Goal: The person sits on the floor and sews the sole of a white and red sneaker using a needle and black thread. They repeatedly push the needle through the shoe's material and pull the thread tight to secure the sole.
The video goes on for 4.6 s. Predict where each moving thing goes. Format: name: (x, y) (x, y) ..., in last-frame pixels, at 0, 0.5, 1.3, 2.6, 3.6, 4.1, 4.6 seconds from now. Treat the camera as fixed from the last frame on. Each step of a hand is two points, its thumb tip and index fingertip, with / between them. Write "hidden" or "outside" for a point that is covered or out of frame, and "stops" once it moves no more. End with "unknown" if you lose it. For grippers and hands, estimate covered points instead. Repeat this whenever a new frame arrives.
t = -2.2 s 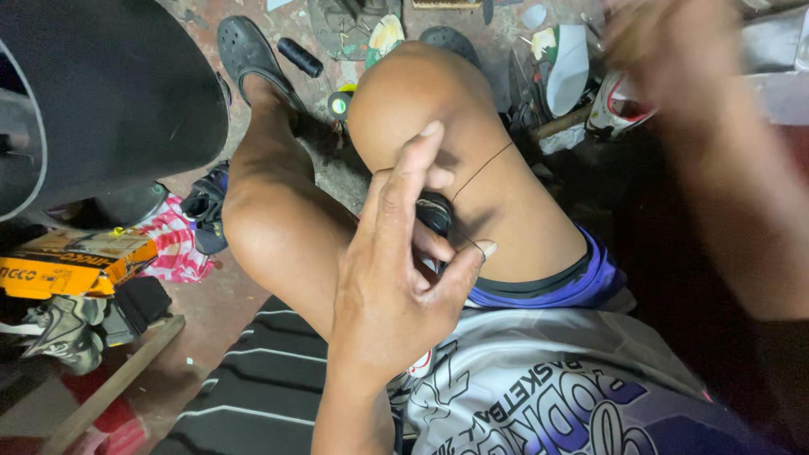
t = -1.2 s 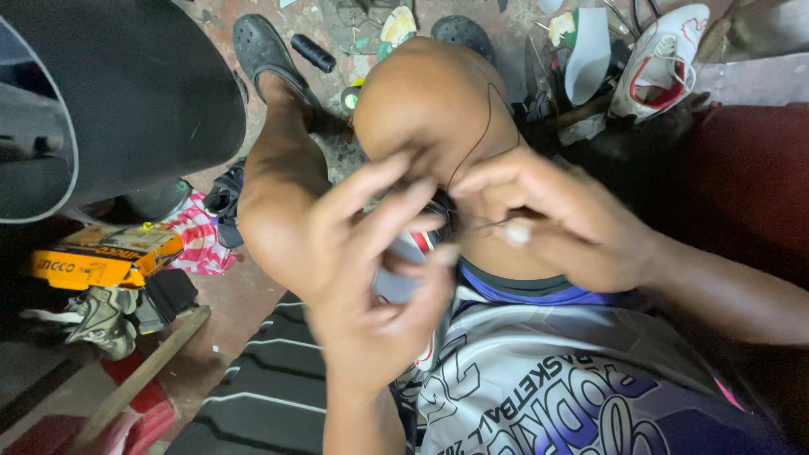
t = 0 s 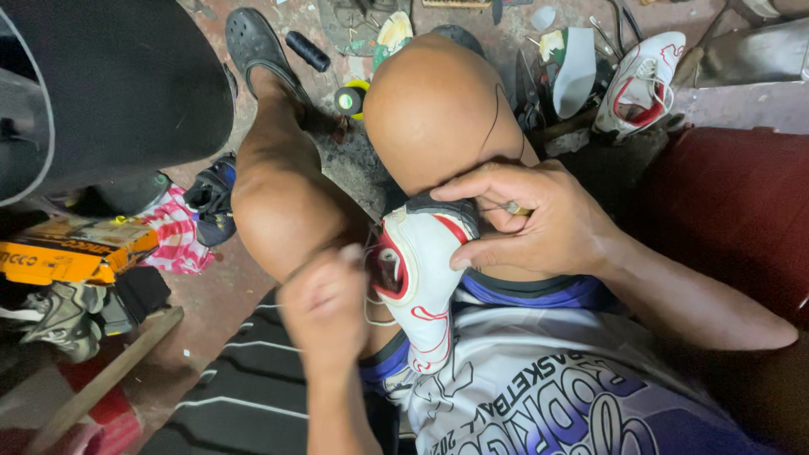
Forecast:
white and red sneaker: (423, 276) (415, 285) (413, 276) (429, 274) (397, 296) (396, 293) (398, 279)
sewing awl needle: (508, 207) (498, 213) (542, 216) (509, 193) (554, 227) (467, 319) (470, 313)
black thread strand: (496, 120) (478, 131) (481, 117) (496, 87) (488, 134) (434, 142) (434, 142)
left hand: (353, 265)/(343, 299) (308, 282)/(303, 278) (405, 244)/(416, 237) (419, 267)/(435, 251) (338, 309)/(374, 249) (354, 315)/(383, 268) (378, 322)/(398, 272)
right hand: (460, 267)/(442, 198) (459, 275)/(435, 204) (513, 280)/(487, 149) (476, 204)/(491, 221) (554, 229)/(526, 208) (475, 321)/(439, 308) (505, 325)/(462, 303)

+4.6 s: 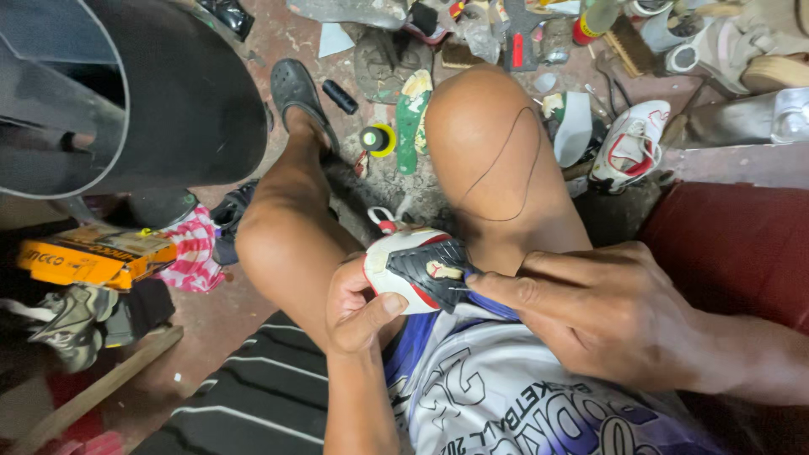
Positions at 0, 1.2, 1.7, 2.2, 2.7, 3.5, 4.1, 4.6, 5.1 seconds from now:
white and red sneaker: (417, 269) (431, 249) (434, 251) (435, 258) (459, 268) (446, 266) (438, 264) (442, 265) (430, 266)
sewing awl needle: (487, 292) (477, 247) (474, 249) (511, 248) (550, 247) (525, 246) (481, 241) (510, 217) (539, 192)
black thread strand: (516, 129) (516, 129) (516, 129) (516, 129) (516, 129) (484, 123) (480, 120) (479, 122) (469, 130)
left hand: (396, 306)/(416, 266) (449, 272)/(444, 230) (452, 275)/(447, 232) (437, 282)/(433, 251) (363, 293)/(365, 275) (409, 279)/(426, 265) (437, 279)/(448, 265) (433, 277)/(440, 282) (420, 282)/(426, 285)
right hand: (517, 307)/(481, 279) (526, 272)/(483, 238) (516, 280)/(483, 254) (501, 264)/(499, 255) (535, 264)/(518, 246) (513, 254)/(509, 247) (518, 254)/(498, 240) (514, 256)/(504, 237) (527, 228)/(589, 180)

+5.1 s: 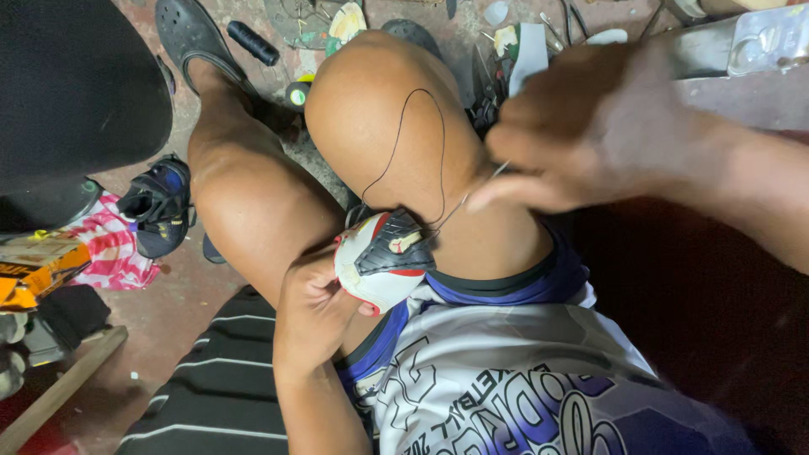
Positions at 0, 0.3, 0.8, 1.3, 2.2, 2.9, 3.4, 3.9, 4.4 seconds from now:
white and red sneaker: (382, 259) (391, 228) (391, 228) (391, 228) (395, 250) (374, 262) (394, 253) (408, 246) (410, 246)
sewing awl needle: (496, 173) (510, 199) (477, 255) (481, 226) hidden (483, 226) (464, 223) (493, 207) (480, 213)
black thread strand: (411, 101) (416, 87) (426, 75) (433, 198) (430, 146) (427, 139) (439, 133) (467, 127) (455, 129)
left hand: (373, 276)/(380, 279) (300, 287)/(288, 264) (411, 249)/(406, 236) (358, 266)/(339, 200) (461, 293)/(358, 180) (299, 296)/(305, 290) (386, 272)/(377, 263) (238, 302)/(231, 322) (402, 261)/(407, 243)
right hand: (484, 214)/(551, 158) (488, 228)/(544, 176) (473, 293)/(461, 223) (465, 257)/(467, 261) (594, 61)/(588, 51) (472, 269)/(426, 207) (431, 280)/(398, 213) (453, 266)/(421, 201) (446, 269)/(413, 205)

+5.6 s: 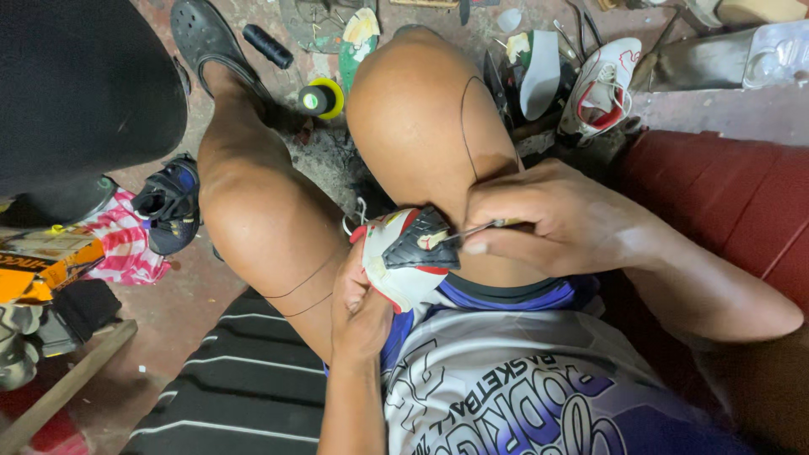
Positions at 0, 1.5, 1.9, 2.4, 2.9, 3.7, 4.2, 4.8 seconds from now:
white and red sneaker: (407, 255) (372, 249) (374, 251) (374, 249) (386, 237) (382, 243) stops
sewing awl needle: (493, 224) (533, 195) (429, 272) (419, 268) (422, 248) (454, 238) (473, 232) (471, 227)
black thread strand: (464, 114) (453, 177) (459, 172) stops
left hand: (398, 269)/(400, 226) (332, 258)/(355, 217) (338, 261)/(365, 218) (349, 264)/(373, 218) (423, 270)/(388, 214) (416, 270)/(390, 223) (243, 321)/(231, 308) (324, 304)/(343, 302)
right hand: (471, 248)/(478, 241) (538, 194)/(503, 189) (456, 276)/(416, 263) (468, 284)/(422, 259) (480, 294)/(421, 249) (436, 258)/(438, 248) (484, 243)/(476, 235) (469, 238)/(463, 230)

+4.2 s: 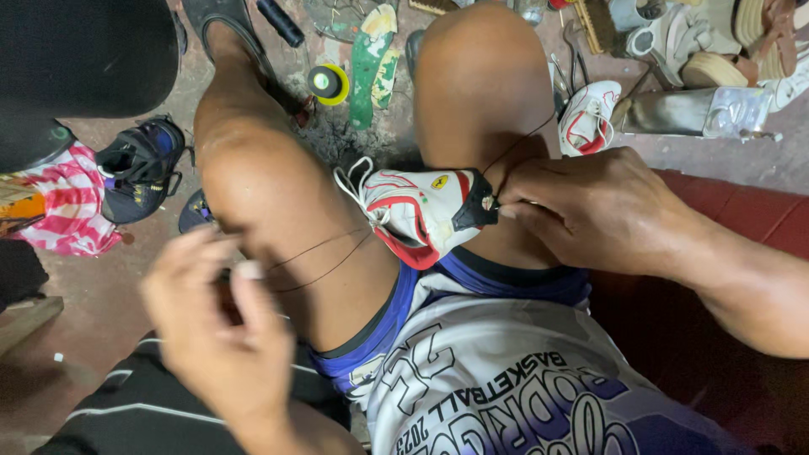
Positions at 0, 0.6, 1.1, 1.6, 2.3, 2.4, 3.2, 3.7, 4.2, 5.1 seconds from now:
white and red sneaker: (425, 212) (427, 209) (432, 208) (431, 207) (424, 217) (426, 214) (429, 179) (453, 203) (436, 189) (449, 206)
sewing awl needle: (516, 203) (519, 196) hidden hidden (519, 189) (536, 178) (541, 191) (499, 233) (557, 212) (640, 21)
black thread strand: (521, 139) (526, 130) (505, 138) (510, 132) (499, 132) (498, 132) (503, 118) (508, 114) (515, 118) (489, 149)
left hand: (267, 264)/(257, 246) (355, 259)/(374, 260) (422, 236)/(420, 240) (431, 232)/(424, 239) (418, 234)/(428, 233) (412, 235)/(428, 231) (500, 218)/(489, 213) (422, 204)/(404, 169) (449, 230)/(436, 163) (513, 268)/(421, 153)
right hand: (524, 216)/(520, 207) (514, 208)/(511, 199) (506, 209)/(505, 199) (515, 217)/(505, 205) (504, 216)/(571, 161) (524, 199)/(579, 150) (519, 222)/(541, 182) (475, 242)/(471, 205) (530, 242)/(534, 236) (682, 38)/(686, 54)

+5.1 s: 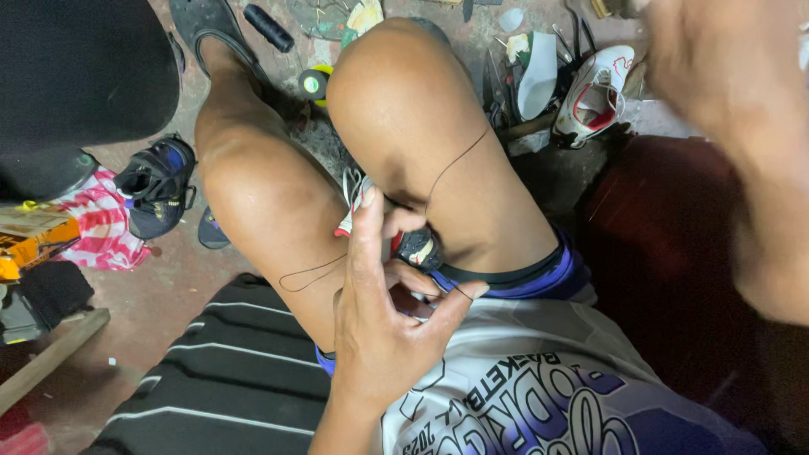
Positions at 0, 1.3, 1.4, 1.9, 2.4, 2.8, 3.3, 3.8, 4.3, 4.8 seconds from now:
white and red sneaker: (398, 238) (403, 233) (404, 233) (384, 236) (410, 227) (404, 228) (409, 226) (403, 225) stops
sewing awl needle: (607, 6) (487, 259) (473, 267) (429, 246) (511, 208) (502, 214) (482, 223) (530, 221) (499, 232) (547, 198)
black thread strand: (455, 162) (437, 118) (436, 112) (438, 113) (319, 275) (308, 280) (470, 110) (462, 114) (468, 118) (486, 158)
left hand: (476, 291)/(358, 192) (470, 282)/(365, 178) (466, 281)/(369, 183) (355, 274)/(330, 239) (257, 297)/(258, 345) (211, 284)/(204, 311) (407, 246)/(414, 243) (414, 238)/(415, 217) (402, 232)/(406, 217) (397, 239)/(407, 202)
right hand: (654, 21)/(662, 37) (503, 248)/(468, 208) (492, 260)/(445, 224) (410, 285)/(388, 209) (461, 253)/(452, 181) (453, 256)/(440, 183) (442, 269)/(421, 198) (521, 262)/(481, 152) (485, 250)/(492, 242) (542, 208)/(533, 229)

